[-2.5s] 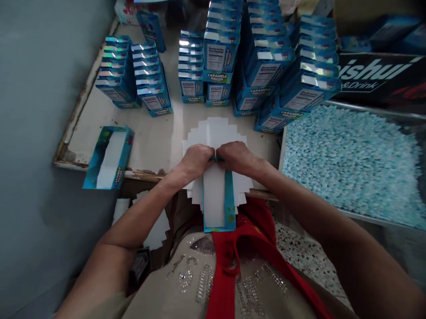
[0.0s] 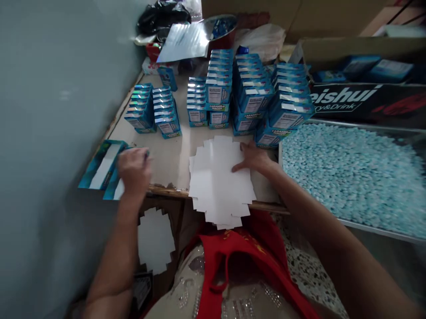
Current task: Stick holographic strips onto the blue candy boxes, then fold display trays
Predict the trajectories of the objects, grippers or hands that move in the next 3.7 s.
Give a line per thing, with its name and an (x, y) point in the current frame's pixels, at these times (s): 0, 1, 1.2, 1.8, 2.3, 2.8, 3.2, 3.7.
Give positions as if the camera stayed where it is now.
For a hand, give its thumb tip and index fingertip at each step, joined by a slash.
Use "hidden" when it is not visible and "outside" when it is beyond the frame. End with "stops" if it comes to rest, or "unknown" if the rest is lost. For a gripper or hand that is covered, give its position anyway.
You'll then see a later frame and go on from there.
blue and white cardboard display tray: (220, 182) (220, 182) (219, 179) (223, 182) (230, 186) (231, 195) stops
left hand: (154, 158)/(152, 148) (201, 141)/(198, 130) (209, 149)/(207, 139) (175, 140)/(194, 135) (209, 155)/(210, 142) unknown
right hand: (233, 169)/(242, 149) (239, 164)/(241, 152) (237, 170)/(237, 163) (248, 166)/(246, 154) (240, 153)/(233, 143) (237, 166)/(229, 162) (240, 169)/(237, 152) (238, 154)/(231, 160)

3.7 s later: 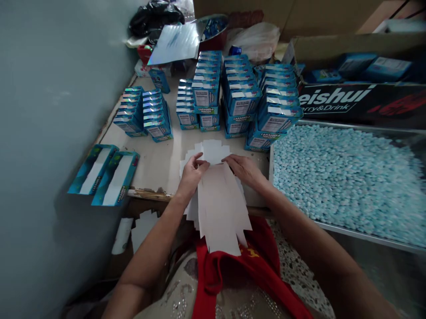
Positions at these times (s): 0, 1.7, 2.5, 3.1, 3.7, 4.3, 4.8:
blue and white cardboard display tray: (219, 199) (218, 179) (209, 177) (205, 179) (208, 183) (215, 186) (199, 181)
left hand: (211, 164)/(209, 159) (218, 170)/(216, 157) (207, 186)/(201, 194) (208, 199)/(203, 192) (207, 197)/(203, 194) (201, 187)/(201, 195) (190, 198)/(188, 195)
right hand: (226, 159)/(221, 165) (231, 153)/(229, 151) (240, 173)/(246, 172) (217, 196)/(221, 195) (228, 198)/(224, 197) (242, 180)/(224, 181) (217, 194)/(211, 191)

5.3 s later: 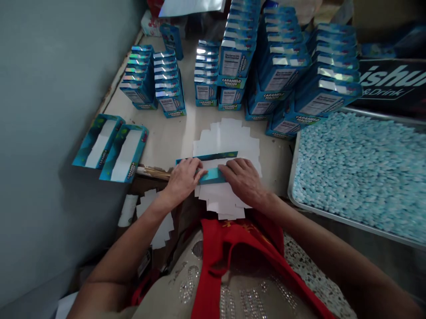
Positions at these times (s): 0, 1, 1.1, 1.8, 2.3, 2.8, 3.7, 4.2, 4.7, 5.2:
blue and white cardboard display tray: (210, 168) (219, 170) (219, 172) (219, 189) (219, 179) (221, 169) (225, 181) (233, 187) (233, 189) (236, 194)
left hand: (204, 170)/(200, 170) (209, 184)/(208, 186) (209, 184)/(209, 186) (215, 156)/(216, 152) (224, 202)/(222, 197) (214, 191)/(208, 185) (225, 150)/(226, 142) (225, 154)/(226, 150) (230, 150)/(230, 151) (229, 163)/(234, 157)
right hand: (223, 174)/(219, 168) (235, 186)/(227, 185) (234, 187)/(226, 187) (241, 179)/(237, 186) (242, 180)/(238, 183) (227, 188)/(229, 185) (245, 173)/(241, 173) (251, 164)/(253, 148) (247, 163)/(239, 147) (254, 165)/(245, 159)

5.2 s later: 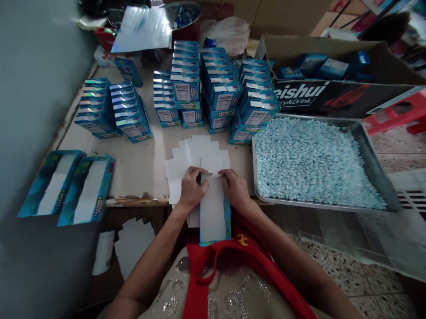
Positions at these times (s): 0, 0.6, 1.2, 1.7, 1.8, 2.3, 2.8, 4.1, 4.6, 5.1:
blue and white cardboard display tray: (214, 207) (212, 202) (213, 205) (207, 202) (207, 202) (209, 205) (142, 185) (26, 189) stops
blue and white cardboard display tray: (183, 162) (183, 162) (183, 162) (183, 162) (183, 162) (183, 162) (183, 162) (196, 182) (189, 193) (201, 196)
left hand: (203, 179)/(205, 172) (199, 168)/(196, 162) (203, 175)/(204, 171) (199, 168)/(198, 171) (197, 169)/(198, 171) (198, 172)/(199, 173) (117, 187)/(119, 180) (180, 156)/(173, 134) (157, 169)/(160, 152) (171, 155)/(173, 149)
right hand: (224, 177)/(217, 172) (220, 173)/(220, 156) (210, 172)/(211, 169) (206, 167)/(205, 168) (205, 167)/(204, 169) (210, 170)/(208, 171) (188, 172)/(185, 152) (211, 145)/(210, 146) (215, 165)/(211, 146) (205, 161)/(198, 149)

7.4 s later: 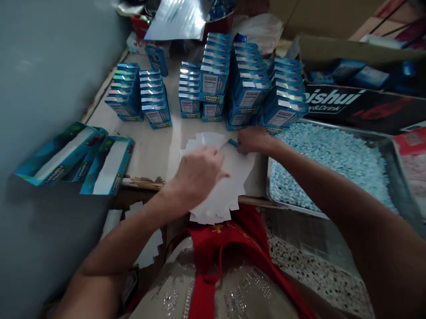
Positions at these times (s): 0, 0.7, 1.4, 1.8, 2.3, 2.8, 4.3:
blue and white cardboard display tray: (223, 173) (212, 170) (210, 172) (209, 173) (211, 175) (216, 176) (211, 167)
left hand: (223, 177)/(219, 161) (215, 175)/(211, 181) (210, 189)/(208, 180) (212, 190)/(206, 188) (207, 189)/(209, 189) unknown

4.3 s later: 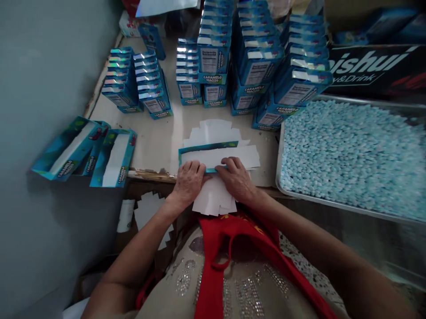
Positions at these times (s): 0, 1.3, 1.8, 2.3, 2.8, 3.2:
blue and white cardboard display tray: (214, 157) (229, 183) stops
left hand: (209, 176)/(204, 171) (211, 155)/(214, 147) (211, 153)/(213, 147) (211, 151)/(212, 145) (211, 145)/(212, 147) (220, 152)/(216, 145)
right hand: (219, 175)/(216, 171) (240, 165)/(237, 169) (238, 157)/(238, 141) (237, 158)/(232, 139) (235, 160)/(226, 143) (236, 158)/(231, 143)

